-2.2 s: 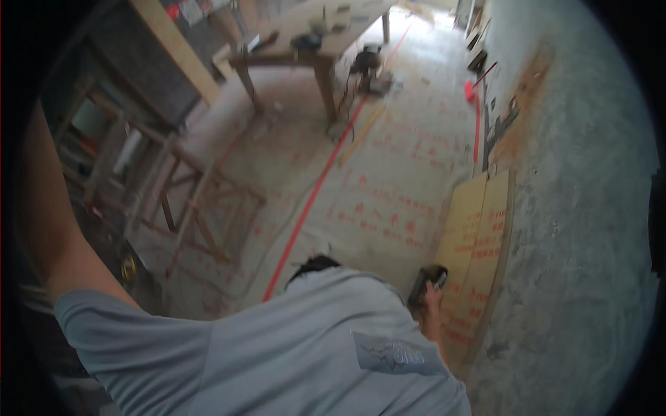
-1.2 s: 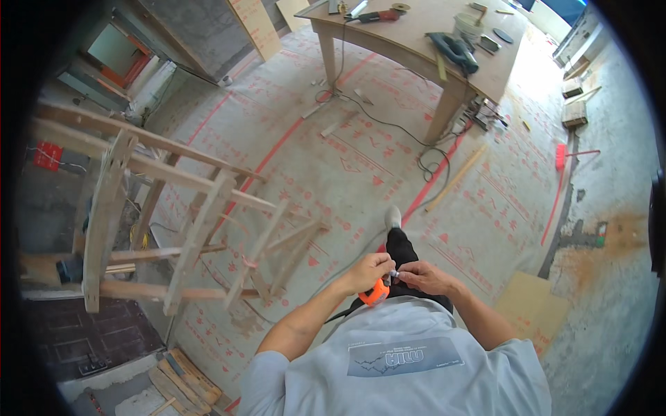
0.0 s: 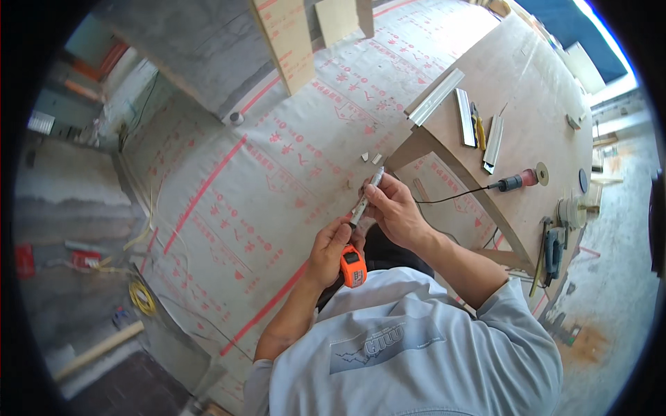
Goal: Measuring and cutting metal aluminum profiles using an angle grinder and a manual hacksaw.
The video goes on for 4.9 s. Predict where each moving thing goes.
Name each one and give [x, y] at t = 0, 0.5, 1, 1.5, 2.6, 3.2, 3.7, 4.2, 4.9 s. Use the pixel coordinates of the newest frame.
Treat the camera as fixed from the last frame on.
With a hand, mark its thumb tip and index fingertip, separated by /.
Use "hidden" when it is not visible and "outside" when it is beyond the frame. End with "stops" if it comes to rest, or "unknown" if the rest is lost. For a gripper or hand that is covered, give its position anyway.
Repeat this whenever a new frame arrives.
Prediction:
orange tape measure: [353, 267] [311, 101] [374, 32] [402, 23] [423, 54] [438, 57] [458, 67] [454, 70] [454, 71]
white marker pen: [367, 196] [336, 67] [408, 32] [432, 31] [421, 83] [424, 79] [400, 142] [403, 136] [416, 118]
left hand: [343, 224]/[358, 228] [315, 75]/[319, 86] [389, 20]/[389, 25] [429, 23]/[429, 30] [430, 64]/[438, 85] [441, 64]/[437, 84] [456, 79]/[450, 79] [453, 82]/[449, 81] [453, 84]/[449, 85]
right hand: [369, 183]/[357, 181] [336, 59]/[331, 62] [413, 27]/[410, 30] [437, 23]/[437, 29] [430, 84]/[425, 86] [431, 81]/[430, 86] [402, 134]/[407, 142] [404, 127]/[408, 134] [418, 116]/[420, 120]

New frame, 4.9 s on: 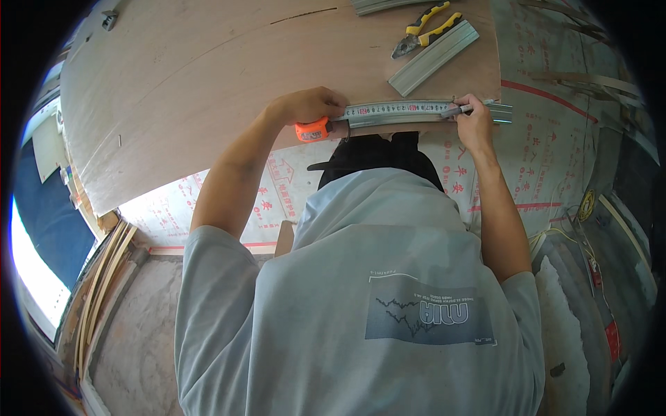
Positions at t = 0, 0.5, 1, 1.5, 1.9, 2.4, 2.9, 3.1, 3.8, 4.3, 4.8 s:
orange tape measure: [312, 130] [312, 130] [315, 129] [315, 127] [313, 128] [308, 130] [307, 129] [306, 130] [284, 141] hidden hidden
white marker pen: [460, 110] [461, 108] [463, 109] [466, 110] [490, 128] [483, 132] [474, 136] [475, 136] [435, 135] stops
left hand: [340, 111]/[342, 114] [339, 112]/[341, 116] [339, 113]/[344, 113] [339, 113]/[345, 114] [338, 111]/[343, 112] [332, 112]/[336, 116] [332, 112]/[337, 118] [331, 112]/[336, 118] [308, 120]/[315, 120] [296, 85]/[287, 69] [301, 85]/[295, 65]
right hand: [455, 110]/[455, 104] [456, 109]/[455, 104] [458, 108]/[458, 103] [456, 102]/[459, 97] [480, 112]/[477, 107] [471, 115]/[469, 114] [467, 118]/[467, 115] [467, 118]/[466, 116] [424, 121]/[423, 116] [413, 120]/[413, 115] [416, 120]/[418, 117]

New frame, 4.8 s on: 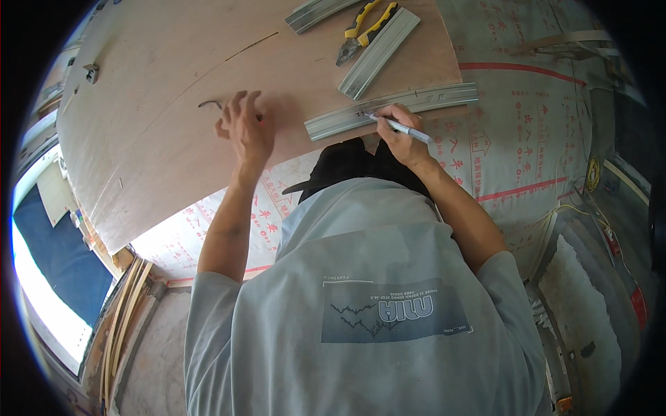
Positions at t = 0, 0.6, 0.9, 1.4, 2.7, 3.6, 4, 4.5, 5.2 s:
white marker pen: [402, 128] [405, 127] [395, 101] [455, 67] [345, 117] [254, 79] stops
red and black angle grinder: hidden hidden hidden hidden outside outside [576, 134] [580, 160] [584, 165]
left hand: [265, 110]/[256, 93] [295, 127]/[291, 111] [371, 126]/[374, 144] [354, 139]/[364, 138] [314, 118]/[320, 110] [296, 106]/[293, 96] [535, 121]/[535, 122] [551, 110]/[547, 113] [563, 127]/[558, 126]
right hand: [379, 120]/[380, 116] [383, 117]/[384, 112] [375, 104]/[385, 103] [446, 52]/[432, 65] [330, 130]/[334, 120] outside [526, 138]/[537, 120] [539, 180]/[536, 154] [563, 193]/[555, 169]

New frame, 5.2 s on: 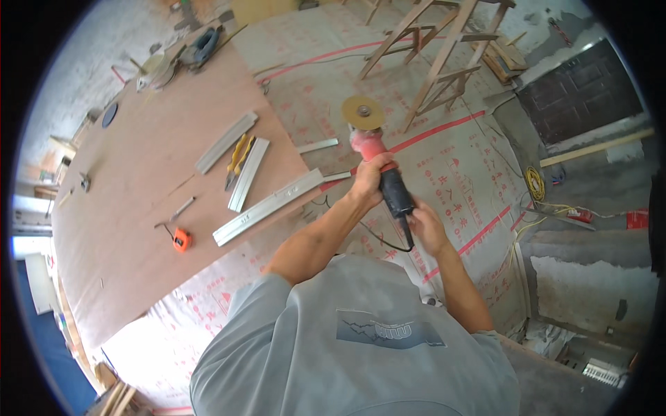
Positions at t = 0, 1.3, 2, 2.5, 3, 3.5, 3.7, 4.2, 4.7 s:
long silver metal profile: [268, 206] [306, 185] [308, 185] [308, 185] [309, 185] [308, 186] [308, 187] [309, 190] [280, 200]
red and black angle grinder: [379, 161] [319, 187] [313, 192] [313, 192] [313, 194] [315, 196] [316, 198] [317, 204] [320, 206]
left hand: [391, 155]/[391, 158] [306, 194]/[293, 173] [299, 187]/[296, 184] [299, 187]/[298, 185] [300, 189]/[296, 181] [301, 190]/[294, 185] [302, 191]/[294, 185] [302, 197]/[293, 187] [289, 195]/[288, 187]
right hand: [416, 203]/[403, 192] [321, 217]/[334, 203] [314, 222]/[327, 207] [312, 222]/[327, 205] [314, 224]/[328, 209] [316, 226]/[329, 210] [317, 228]/[331, 211] [319, 235]/[332, 218] [319, 236]/[329, 226]

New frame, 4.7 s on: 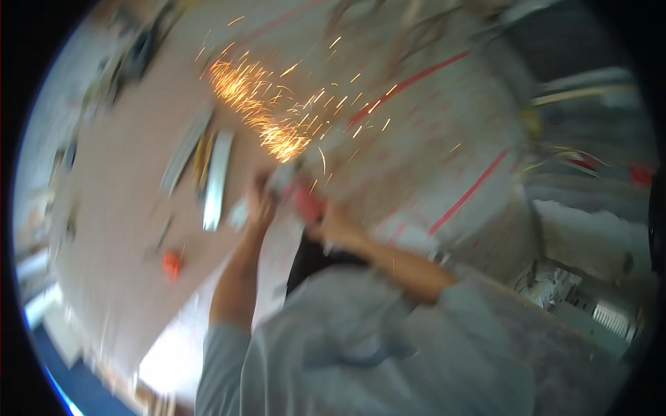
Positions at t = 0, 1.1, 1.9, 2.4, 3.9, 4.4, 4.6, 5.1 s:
long silver metal profile: [260, 198] [236, 207] [260, 183] [249, 152] [239, 234] stops
red and black angle grinder: [304, 200] [249, 180] [200, 256] [231, 287] [253, 271] [252, 259] [251, 256] [250, 254]
left hand: [268, 190]/[266, 181] [262, 180]/[267, 172] [196, 253]/[201, 243] [219, 291]/[220, 271] [234, 272]/[241, 267] [238, 259]/[239, 256] stops
right hand: [310, 228]/[317, 213] [272, 221]/[277, 174] [282, 155]/[291, 150] [239, 129]/[236, 118] [247, 222]/[249, 219] [247, 220]/[250, 216] stops

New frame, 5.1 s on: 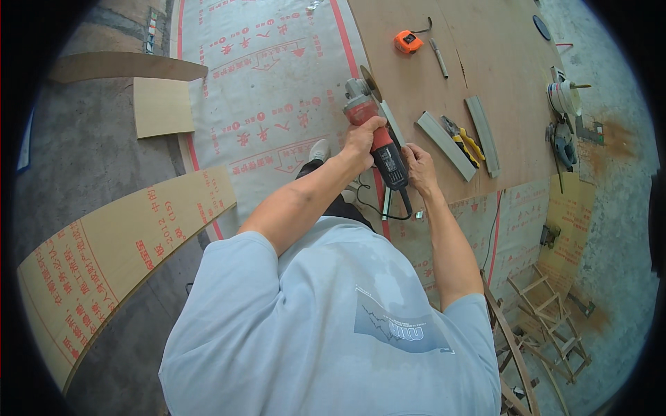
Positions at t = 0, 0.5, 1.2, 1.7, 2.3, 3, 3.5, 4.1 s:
left hand: [383, 121]/[379, 119] [384, 121]/[380, 120] [384, 125]/[380, 124] [375, 125]/[379, 127] [372, 124]/[374, 125] [373, 124]/[374, 121] [372, 126]/[374, 125] [373, 131]/[374, 129]
right hand: [404, 148]/[400, 152] [404, 146]/[400, 149] [402, 148]/[398, 151] [404, 157]/[413, 136] [390, 164]/[398, 140] stops

